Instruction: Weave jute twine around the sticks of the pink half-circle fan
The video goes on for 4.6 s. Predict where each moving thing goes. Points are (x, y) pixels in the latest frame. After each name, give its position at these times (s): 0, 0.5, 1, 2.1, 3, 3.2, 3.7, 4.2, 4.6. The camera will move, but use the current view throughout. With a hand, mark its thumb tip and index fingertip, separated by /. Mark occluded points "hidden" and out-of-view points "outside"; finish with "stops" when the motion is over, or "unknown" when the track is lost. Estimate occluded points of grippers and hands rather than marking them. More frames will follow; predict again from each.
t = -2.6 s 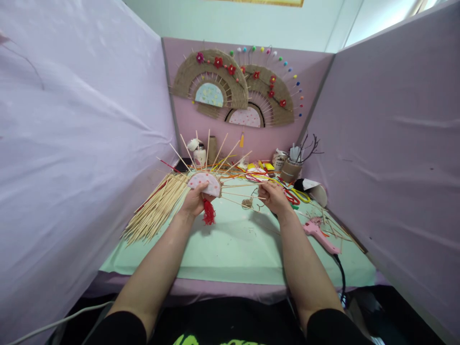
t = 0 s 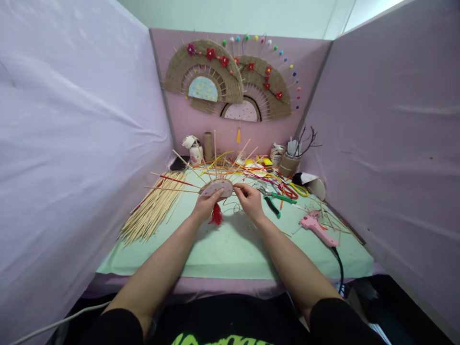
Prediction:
pink half-circle fan with sticks and red tassel: (216, 188) (200, 178) (190, 176) (198, 181) (196, 181) (194, 180) (218, 194) (222, 197) (220, 193)
left hand: (224, 189)/(222, 182) (203, 176)/(200, 174) (190, 174)/(192, 172) (200, 179)/(203, 177) (198, 178)/(198, 176) (197, 178)/(198, 175) (218, 190)/(225, 189) (224, 195)/(232, 195) (220, 190)/(228, 191)
right hand: (235, 187)/(233, 188) (271, 173)/(270, 176) unknown

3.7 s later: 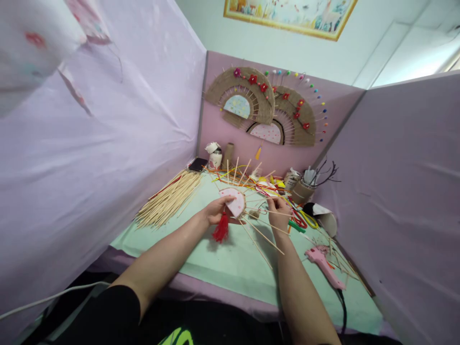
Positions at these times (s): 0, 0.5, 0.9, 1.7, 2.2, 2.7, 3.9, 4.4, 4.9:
pink half-circle fan with sticks and red tassel: (234, 201) (237, 205) (235, 202) (221, 189) (240, 209) (242, 214) (225, 190) (227, 192) (229, 194)
left hand: (234, 198)/(241, 199) (239, 204)/(246, 206) (236, 199)/(243, 202) (222, 186)/(229, 185) (241, 206)/(250, 212) (244, 211)/(254, 216) (227, 188)/(234, 187) (228, 190)/(236, 189) (230, 190)/(238, 190)
right hand: (268, 196)/(266, 201) (271, 196)/(269, 199) (272, 196)/(271, 199) (277, 197)/(279, 201) (268, 196)/(268, 201) (274, 195)/(273, 200) (287, 194)/(286, 202) stops

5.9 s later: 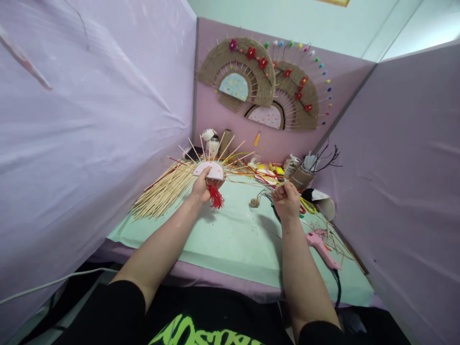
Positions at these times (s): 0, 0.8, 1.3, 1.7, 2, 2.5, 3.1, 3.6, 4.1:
pink half-circle fan with sticks and red tassel: (210, 171) (220, 174) (226, 178) (227, 179) (227, 179) (223, 175) (213, 168) (207, 166) (220, 172)
small ball of jute twine with loose strand: (254, 203) (240, 202) (240, 204) (242, 204) (243, 204) (243, 205) (258, 202) stops
left hand: (211, 167)/(214, 166) (223, 175)/(226, 171) (230, 182)/(231, 178) (231, 182)/(232, 178) (231, 182)/(232, 178) (228, 177)/(232, 175) (219, 170)/(216, 166) (212, 166)/(211, 164) (222, 173)/(227, 170)
right hand: (285, 182)/(285, 190) (243, 194)/(244, 183) (245, 192)/(246, 188) (246, 192)/(244, 189) (245, 193)/(242, 191) (242, 196)/(240, 195) (280, 185)/(281, 184) (229, 209)/(223, 209) (237, 206)/(234, 208)

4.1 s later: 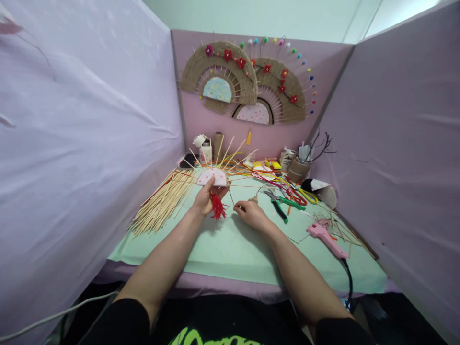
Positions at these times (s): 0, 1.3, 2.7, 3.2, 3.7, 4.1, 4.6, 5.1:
pink half-circle fan with sticks and red tassel: (213, 177) (211, 178) (235, 198) (235, 199) (236, 200) (235, 199) (234, 198) (228, 190)
left hand: (215, 177)/(219, 173) (215, 180)/(219, 175) (235, 201)/(241, 198) (238, 202)/(243, 203) (239, 203)/(245, 204) (238, 202)/(244, 202) (237, 201)/(243, 202) (230, 192)/(239, 191)
right hand: (236, 208)/(233, 211) (255, 188)/(254, 190) (260, 184)/(261, 179) (262, 183)/(265, 179) (263, 183)/(266, 179) (264, 182)/(268, 178) (266, 182)/(269, 178) (271, 182)/(274, 179)

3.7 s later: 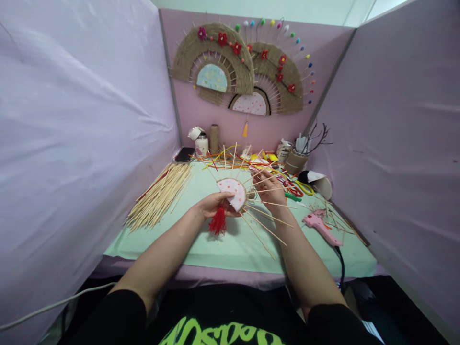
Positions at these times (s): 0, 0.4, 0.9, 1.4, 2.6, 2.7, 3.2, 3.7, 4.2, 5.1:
pink half-circle fan with sticks and red tassel: (232, 193) (231, 192) (231, 191) (224, 183) (225, 184) (225, 184) (233, 197) (233, 194) (228, 190) (215, 182)
small ball of jute twine with loose strand: (251, 196) (251, 195) (251, 195) (251, 195) (253, 194) (252, 195) (252, 195) (252, 195) (252, 194) (261, 196)
left hand: (235, 196)/(241, 197) (234, 195)/(240, 195) (234, 194)/(239, 195) (227, 185)/(236, 185) (226, 186)/(235, 186) (226, 187)/(236, 187) (232, 199)/(240, 202) (232, 197)/(243, 197) (228, 193)/(237, 192) (215, 185)/(223, 184)
right hand: (260, 175)/(263, 172) (261, 175)/(264, 171) (263, 174)/(266, 170) (268, 174)/(270, 171) (266, 177)/(269, 175) (260, 179)/(262, 176) (252, 181)/(252, 185) (256, 178)/(257, 182) (257, 178)/(258, 181) (274, 172)/(275, 171)

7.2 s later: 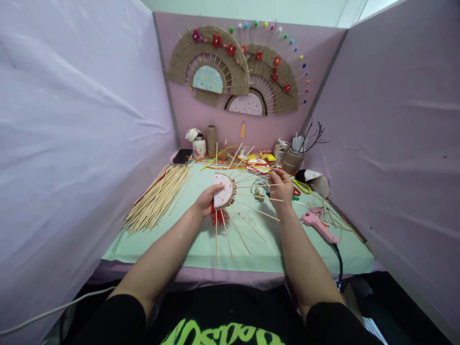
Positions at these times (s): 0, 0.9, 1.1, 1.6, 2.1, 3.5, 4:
pink half-circle fan with sticks and red tassel: (223, 190) (229, 202) (237, 213) (237, 213) (231, 203) (237, 213) (238, 214)
left hand: (225, 187)/(232, 183) (232, 201)/(240, 200) (239, 213)/(248, 213) (239, 212)/(251, 212) (234, 202)/(243, 200) (241, 208)/(251, 215) (241, 200)/(252, 215)

